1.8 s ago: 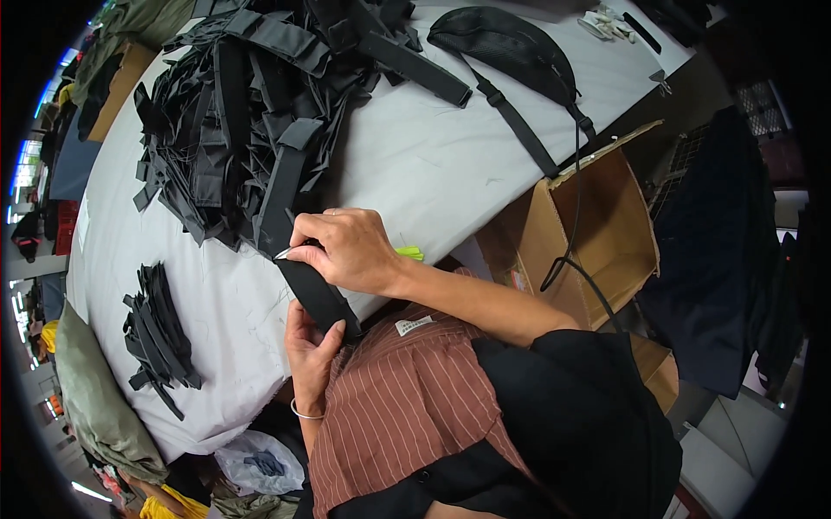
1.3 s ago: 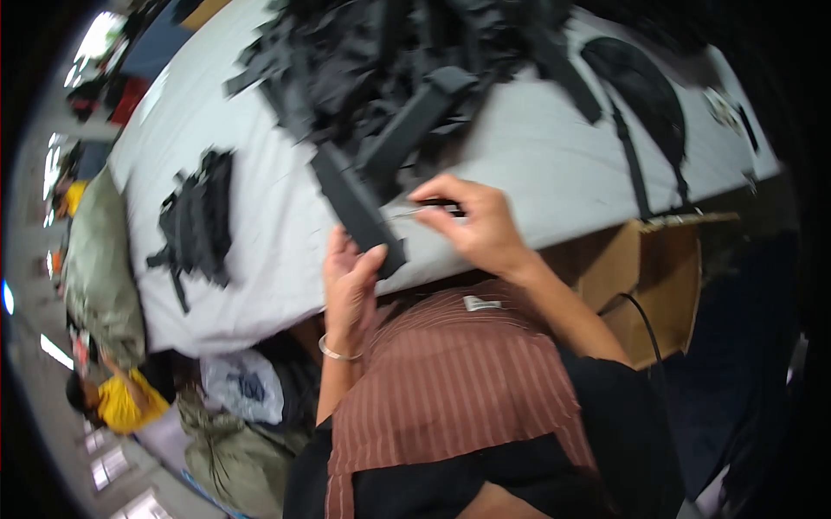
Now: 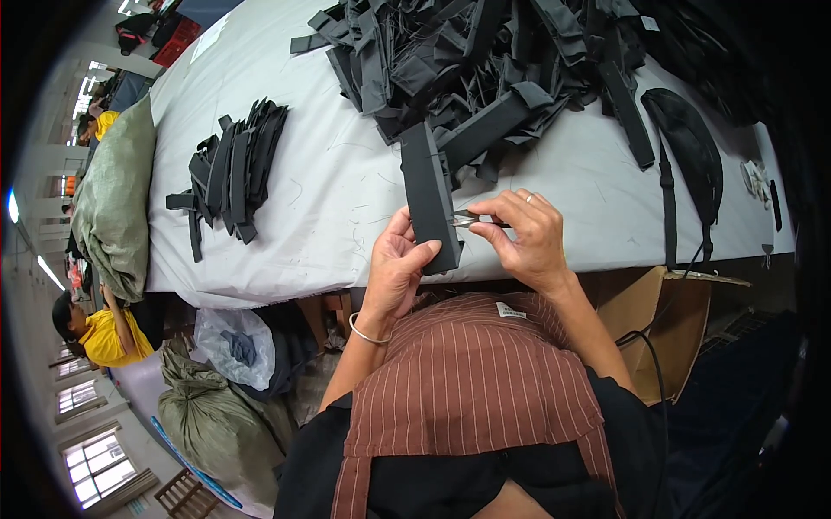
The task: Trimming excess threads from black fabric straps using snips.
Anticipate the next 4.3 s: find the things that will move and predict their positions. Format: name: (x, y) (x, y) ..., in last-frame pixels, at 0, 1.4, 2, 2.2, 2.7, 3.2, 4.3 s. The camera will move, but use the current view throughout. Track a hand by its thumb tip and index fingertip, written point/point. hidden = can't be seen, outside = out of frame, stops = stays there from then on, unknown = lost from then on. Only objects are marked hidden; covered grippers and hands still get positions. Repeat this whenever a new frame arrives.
black fabric strap: (428, 197) (391, 188) (390, 203) (364, 204) (356, 222) (412, 212) (462, 207)
thread snips with neon ribbon: (478, 219) (438, 213) hidden outside (625, 123) (699, 163) (751, 311)
black waist bag: (688, 149) (688, 149) (688, 149) (688, 149) (688, 149) (691, 143) (722, 301)
left hand: (438, 244)/(432, 204) (407, 226)/(401, 191) (394, 226)/(390, 189) (381, 244)/(373, 210) (371, 250)/(365, 225) (417, 243)/(414, 213) (461, 232)/(465, 203)
right hand: (474, 226)/(480, 212) (428, 225)/(435, 204) unknown

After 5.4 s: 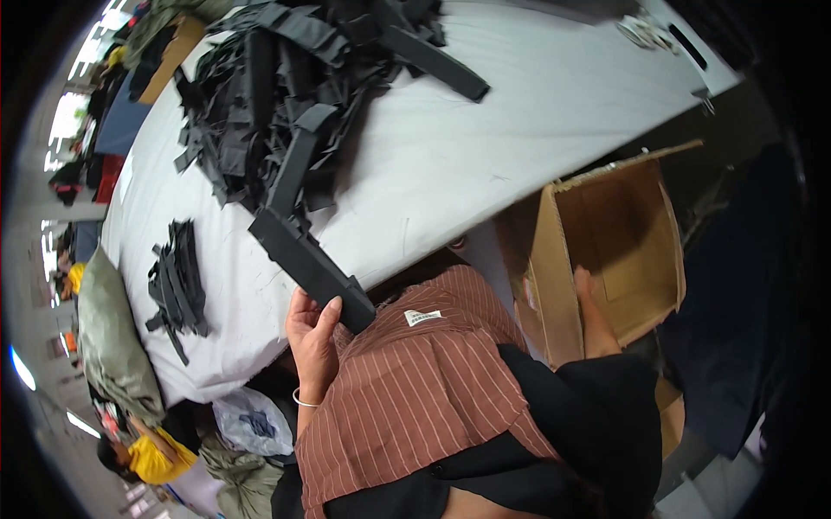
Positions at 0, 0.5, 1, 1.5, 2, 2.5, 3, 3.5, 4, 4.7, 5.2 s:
black fabric strap: (312, 269) (304, 259) (272, 248) (260, 246) (283, 255) (301, 276) (309, 278) (315, 283) (317, 268) (290, 258) (277, 251)
thread snips with neon ribbon: hidden hidden (337, 209) (289, 238) (311, 252) (285, 219) (315, 214) (305, 223) (327, 213) (332, 292) (312, 253)
left hand: (333, 300)/(321, 272) (316, 284)/(317, 262) (278, 269)/(285, 251) (278, 273)/(277, 253) (284, 261)/(276, 257) (292, 272)/(293, 264) (301, 278)/(305, 266) (308, 278)/(311, 266) (318, 276)/(313, 258) (272, 270)/(286, 271) (299, 275)/(304, 257)
right hand: (572, 279)/(574, 274) (604, 214)/(603, 216) (346, 223)/(320, 198) (276, 255)/(281, 244) (299, 264)/(312, 264) (295, 220)/(269, 208) (307, 218)/(286, 211) (311, 222)/(296, 212) (311, 232)/(308, 223) (332, 277)/(294, 273) (310, 262)/(286, 247)

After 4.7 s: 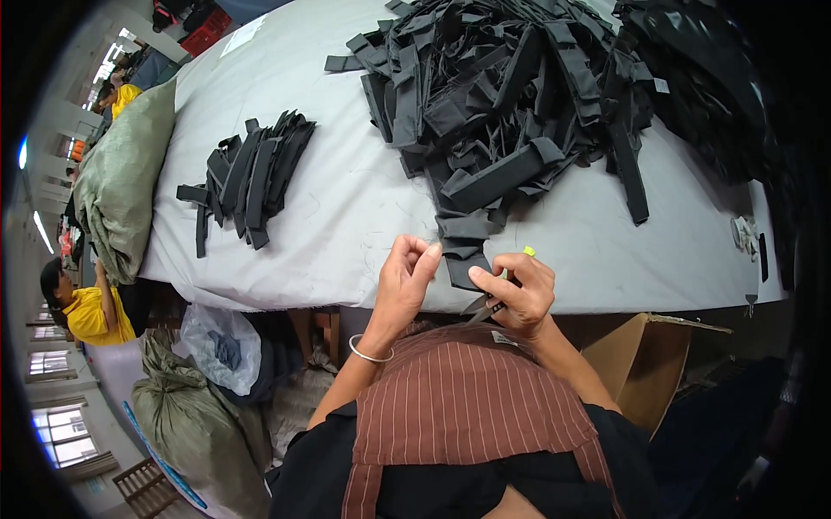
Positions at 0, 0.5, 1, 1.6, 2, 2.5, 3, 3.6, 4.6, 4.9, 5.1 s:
black fabric strap: (464, 250) (443, 232) (459, 242) (447, 257) (453, 259) (459, 259) (459, 263) (459, 268) (452, 261) (457, 261) (448, 261)
thread snips with neon ribbon: (488, 306) (482, 259) (507, 212) (490, 251) (483, 253) (485, 253) (489, 257) (494, 262) (499, 241) (491, 240) (510, 235)
left hand: (433, 247)/(434, 253) (453, 268)/(461, 253) (447, 258)/(449, 249) (443, 250)/(450, 250) (448, 255)/(453, 252) (454, 256)/(456, 253) unknown
right hand: (485, 290)/(473, 271) (469, 263)/(463, 237) (478, 208)/(491, 231) (483, 259)/(488, 241) (482, 256)/(485, 243) (489, 259)/(494, 247) (488, 258)/(490, 249) (486, 259)/(484, 250) (475, 241)/(475, 249) (469, 244)/(465, 240) (489, 238)/(489, 219)

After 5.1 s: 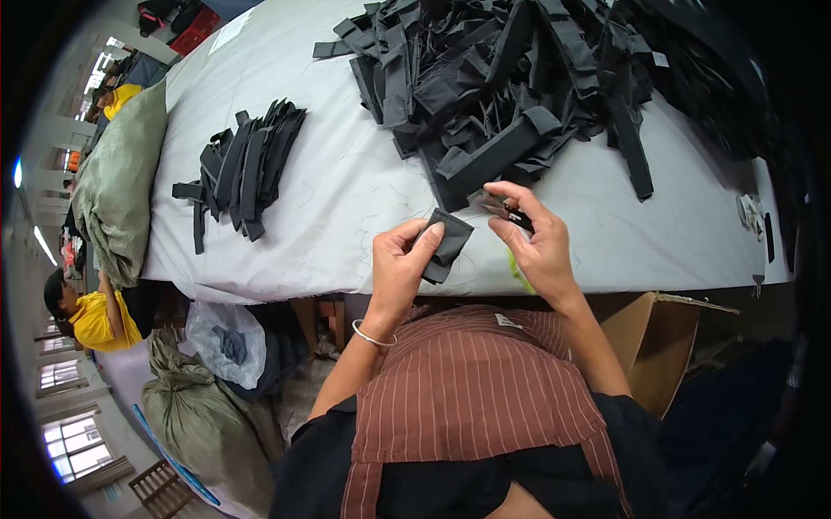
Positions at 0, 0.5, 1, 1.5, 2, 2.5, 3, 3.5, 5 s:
black fabric strap: (445, 243) (442, 240) (442, 243) (441, 239) (455, 249) (446, 243) (461, 253) (461, 256) (456, 239)
thread snips with neon ribbon: (508, 213) (493, 230) (476, 229) (474, 261) (495, 223) (480, 262) (488, 238) (503, 212) (483, 282)
left hand: (439, 226)/(447, 233) (433, 224)/(440, 234) (433, 227)/(439, 240) (428, 225)/(447, 228) (441, 229)/(461, 236) (431, 227)/(449, 225) (452, 245)/(458, 229) (458, 257)/(459, 228) (443, 261)/(451, 229)
right hand: (486, 217)/(485, 197) (483, 238)/(487, 220) (480, 236)/(481, 220) (467, 258)/(451, 227) (471, 214)/(472, 210) (485, 252)/(465, 240) (478, 236)/(471, 215) (474, 220)/(470, 228) (473, 273)/(457, 264)

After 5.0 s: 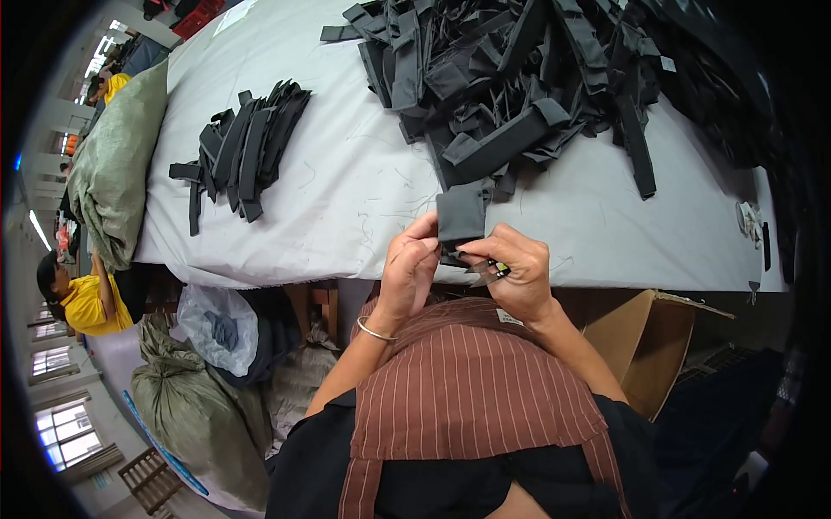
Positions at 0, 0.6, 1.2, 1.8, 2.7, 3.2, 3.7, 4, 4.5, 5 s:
black fabric strap: (462, 223) (473, 230) (479, 231) (491, 214) (482, 223) (487, 228) (482, 226) (471, 222) stops
thread snips with neon ribbon: (488, 269) (513, 256) (514, 260) (489, 289) (534, 245) (516, 260) (516, 259) (570, 227) (490, 251) (522, 238)
left hand: (449, 245)/(458, 213) (472, 261)/(469, 245) (475, 270)/(474, 255) (455, 230)/(460, 223) (473, 256)/(475, 233) (476, 263)/(477, 239) (476, 265)/(476, 238) (468, 265)/(468, 230) (468, 261)/(465, 223) (447, 236)/(471, 229)
right hand: (478, 260)/(462, 248) (505, 267)/(506, 243) (500, 271)/(503, 255) (491, 275)/(479, 263) (521, 253)/(528, 231) (515, 263)/(519, 251) (499, 262)/(503, 247) (543, 229)/(543, 230) (488, 258)/(492, 244) (497, 253)/(501, 230)

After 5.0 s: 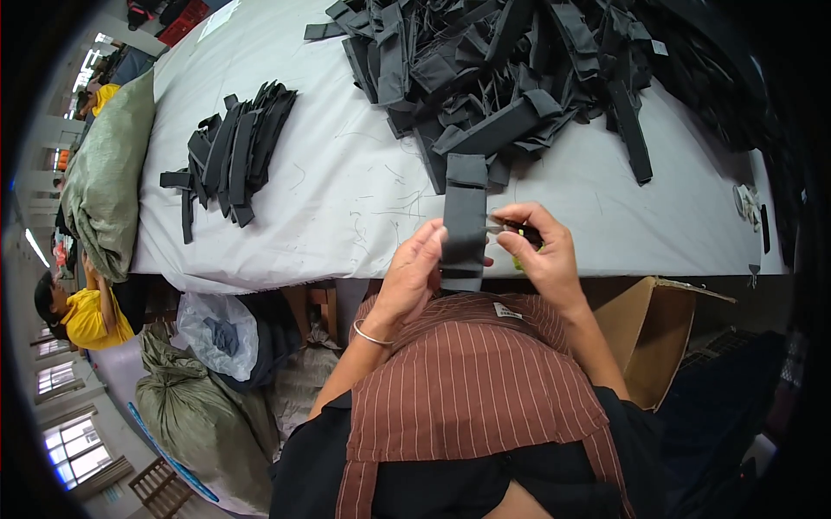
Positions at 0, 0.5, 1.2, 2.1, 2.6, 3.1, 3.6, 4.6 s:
black fabric strap: (465, 221) (460, 221) (431, 220) (404, 212) (393, 222) (402, 220) (404, 215) (413, 219)
thread snips with neon ribbon: (517, 230) (500, 207) (474, 218) (465, 240) (461, 236) (480, 229) (492, 248) (483, 243)
left hand: (439, 231)/(464, 223) (451, 247)/(459, 228) (433, 235)/(436, 231) (405, 232)/(399, 200) (396, 216)/(401, 206) (422, 239)/(416, 216) (421, 230)/(408, 204) (437, 242)/(420, 214)
right hand: (491, 246)/(495, 222) (474, 213)/(476, 215) (454, 223)/(442, 217) (443, 245)/(448, 242) (439, 239)/(439, 220) (460, 223)/(465, 215) (479, 254)/(481, 234) (474, 247)/(479, 237)

